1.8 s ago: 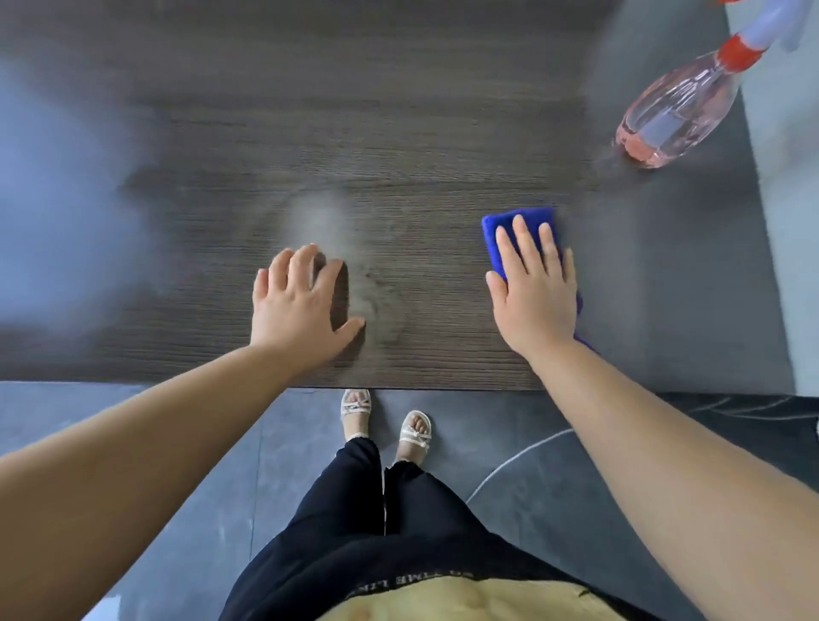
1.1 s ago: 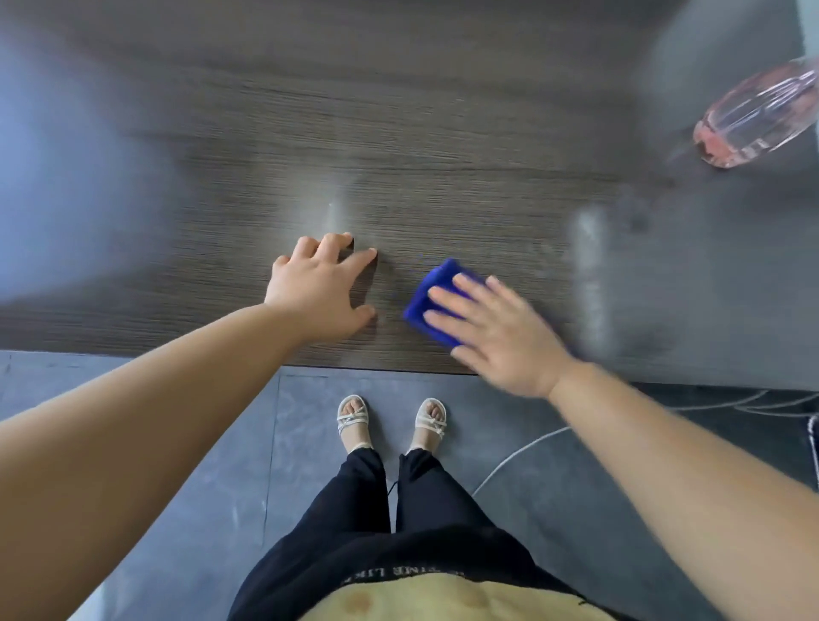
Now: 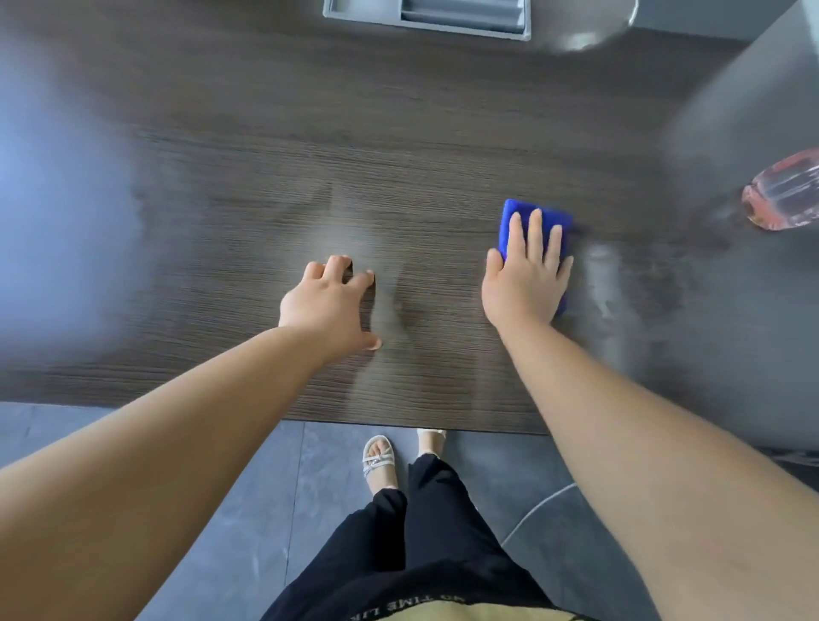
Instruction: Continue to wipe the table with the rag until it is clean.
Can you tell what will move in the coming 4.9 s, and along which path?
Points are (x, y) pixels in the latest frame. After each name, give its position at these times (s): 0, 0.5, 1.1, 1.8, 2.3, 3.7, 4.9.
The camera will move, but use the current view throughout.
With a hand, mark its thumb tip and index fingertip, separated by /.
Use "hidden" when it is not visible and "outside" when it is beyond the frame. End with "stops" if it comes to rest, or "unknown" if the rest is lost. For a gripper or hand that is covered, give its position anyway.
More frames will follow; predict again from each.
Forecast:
blue rag: (535, 243) (500, 212) (411, 240) (438, 186) (388, 277) (363, 283) (294, 253)
left hand: (386, 337)/(372, 266) (383, 290)/(363, 263) (368, 305)/(325, 244) (369, 300)/(324, 227) (297, 341)/(286, 296) (246, 397)/(243, 341) (194, 311)/(177, 290)
right hand: (497, 249)/(521, 211) (461, 228)/(477, 190) (415, 277)/(389, 252) (410, 217)/(408, 178) (376, 314)/(362, 274) (326, 312)/(333, 266) (308, 285)/(278, 264)

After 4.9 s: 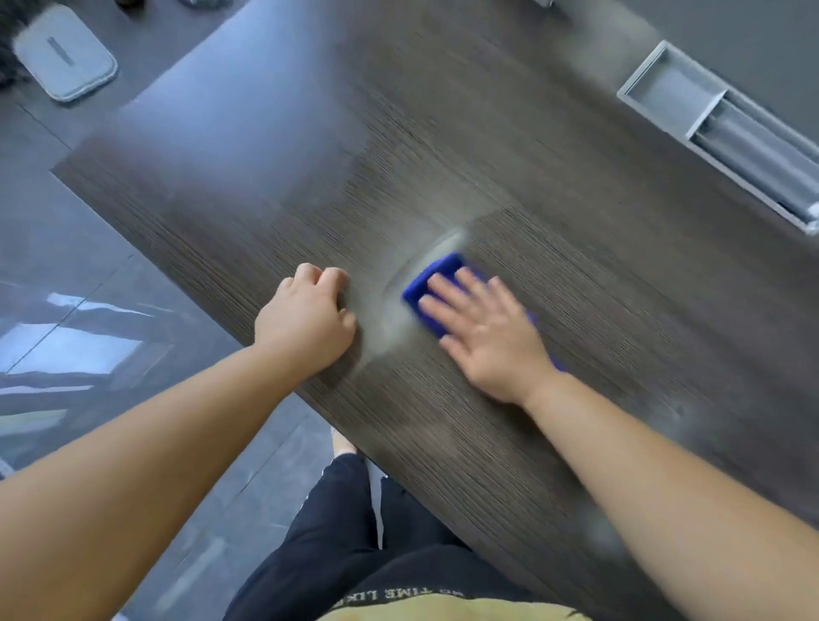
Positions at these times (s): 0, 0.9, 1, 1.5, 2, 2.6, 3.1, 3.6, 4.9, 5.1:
blue rag: (450, 298) (430, 225) (509, 165) (516, 125) (523, 97) (399, 150) (311, 211) (262, 220) (237, 274) (324, 284)
left hand: (344, 301)/(340, 270) (369, 270)/(340, 186) (370, 270)/(340, 186) (369, 268)/(341, 184) (369, 268)/(340, 181) (369, 252)/(341, 187) (236, 233)/(232, 204) (185, 251)/(184, 212) (163, 275)/(161, 239) (185, 292)/(184, 252)
right hand: (444, 335)/(429, 296) (423, 256)/(412, 223) (482, 186)/(489, 151) (488, 141)/(503, 106) (494, 109)/(513, 73) (369, 177)/(376, 143) (291, 252)/(288, 215) (254, 265)/(239, 231) (223, 312)/(216, 273) (319, 317)/(302, 282)

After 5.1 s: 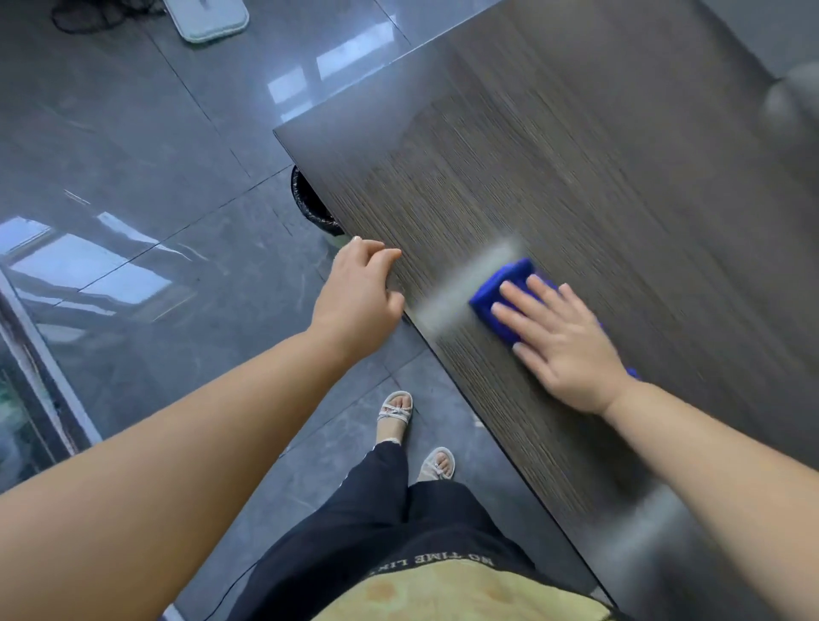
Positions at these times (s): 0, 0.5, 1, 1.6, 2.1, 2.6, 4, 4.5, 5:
blue rag: (520, 307) (584, 382) (646, 352) (574, 227) (576, 186) (638, 177) (693, 41) (740, 78) (774, 164)
left hand: (390, 283)/(390, 243) (450, 350)/(452, 306) (468, 333)/(469, 289) (468, 248)/(463, 214) (509, 217)/(504, 184) (551, 182)/(544, 147) (623, 212)/(598, 130) (623, 213)/(596, 131) (623, 219)/(624, 145)
right hand: (507, 339)/(492, 299) (567, 410)/(554, 367) (619, 370)/(626, 326) (533, 236)/(554, 206) (541, 200)/(560, 168) (597, 190)/(619, 159) (659, 49)/(681, 21) (697, 83)/(726, 59) (729, 169)/(765, 144)

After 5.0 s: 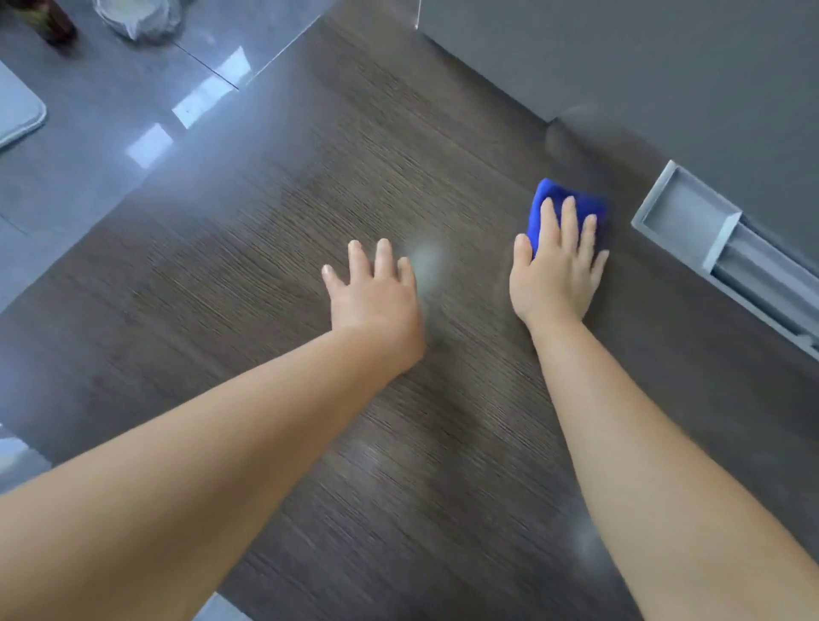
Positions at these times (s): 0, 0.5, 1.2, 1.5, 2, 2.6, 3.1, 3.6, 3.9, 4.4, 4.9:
blue rag: (564, 223) (609, 241) (543, 161) (570, 245) (605, 258) (671, 230) (682, 219) (676, 235) (696, 245) (700, 239) (707, 226)
left hand: (421, 335)/(400, 249) (494, 419)/(471, 297) (492, 416)/(470, 296) (494, 413)/(471, 291) (537, 393)/(509, 295) (579, 403)/(574, 284) (579, 399)/(576, 278) (632, 269)/(644, 219) (640, 258)/(650, 214) (640, 255)/(654, 208) (639, 255)/(658, 209)
right hand: (524, 237)/(552, 201) (567, 252)/(597, 218) (514, 183)/(523, 143) (529, 266)/(549, 221) (564, 274)/(590, 234) (633, 232)/(670, 204) (636, 209)/(673, 194) (652, 240)/(664, 214) (660, 245)/(681, 223) (667, 244)/(694, 220) (670, 227)/(699, 207)

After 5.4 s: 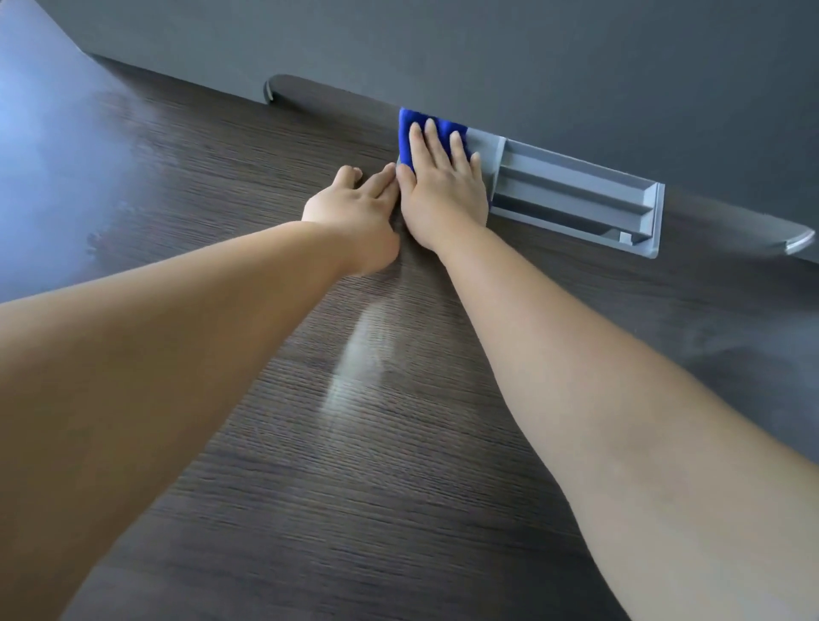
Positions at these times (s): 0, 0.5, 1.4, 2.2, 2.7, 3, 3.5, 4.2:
blue rag: (433, 143) (420, 163) (564, 208) (537, 203) (580, 217) (638, 232) (555, 186) (560, 188)
left hand: (393, 217)/(402, 155) (363, 223)/(367, 176) (481, 245)/(477, 182) (481, 250)/(477, 185) (489, 256)/(476, 189) stops
right hand: (404, 160)/(416, 122) (388, 188)/(397, 142) (520, 220)/(547, 188) (499, 210)/(506, 179) (541, 222)/(559, 188) (616, 246)/(631, 210) (534, 195)/(549, 161) (524, 185)/(559, 163)

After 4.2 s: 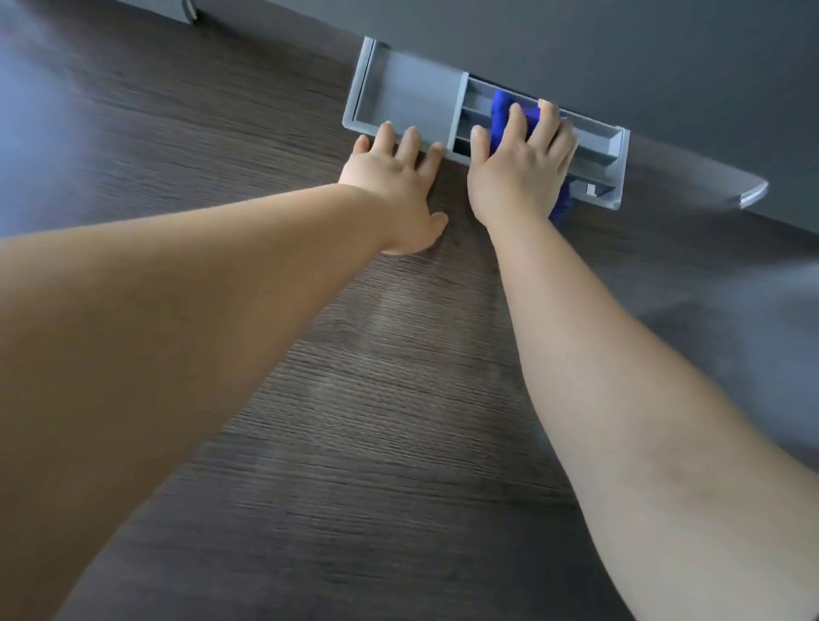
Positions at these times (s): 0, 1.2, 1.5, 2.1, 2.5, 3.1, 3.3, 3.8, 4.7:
blue rag: (525, 134) (591, 153) (492, 125) (522, 161) (611, 152) (622, 211) (517, 216) (636, 280) (722, 457)
left hand: (447, 208)/(436, 129) (459, 210)/(437, 133) (463, 209)/(440, 131) (429, 200)/(427, 135) (496, 244)/(482, 165) (482, 258)/(474, 183) (413, 306)/(408, 259) (512, 377)/(498, 327) (524, 528)/(537, 461)
right hand: (487, 130)/(525, 106) (564, 154)/(591, 132) (454, 123)/(479, 83) (494, 178)/(509, 132) (587, 160)/(614, 127) (587, 223)/(621, 185) (480, 228)/(510, 181) (600, 285)/(635, 248) (683, 453)/(728, 428)

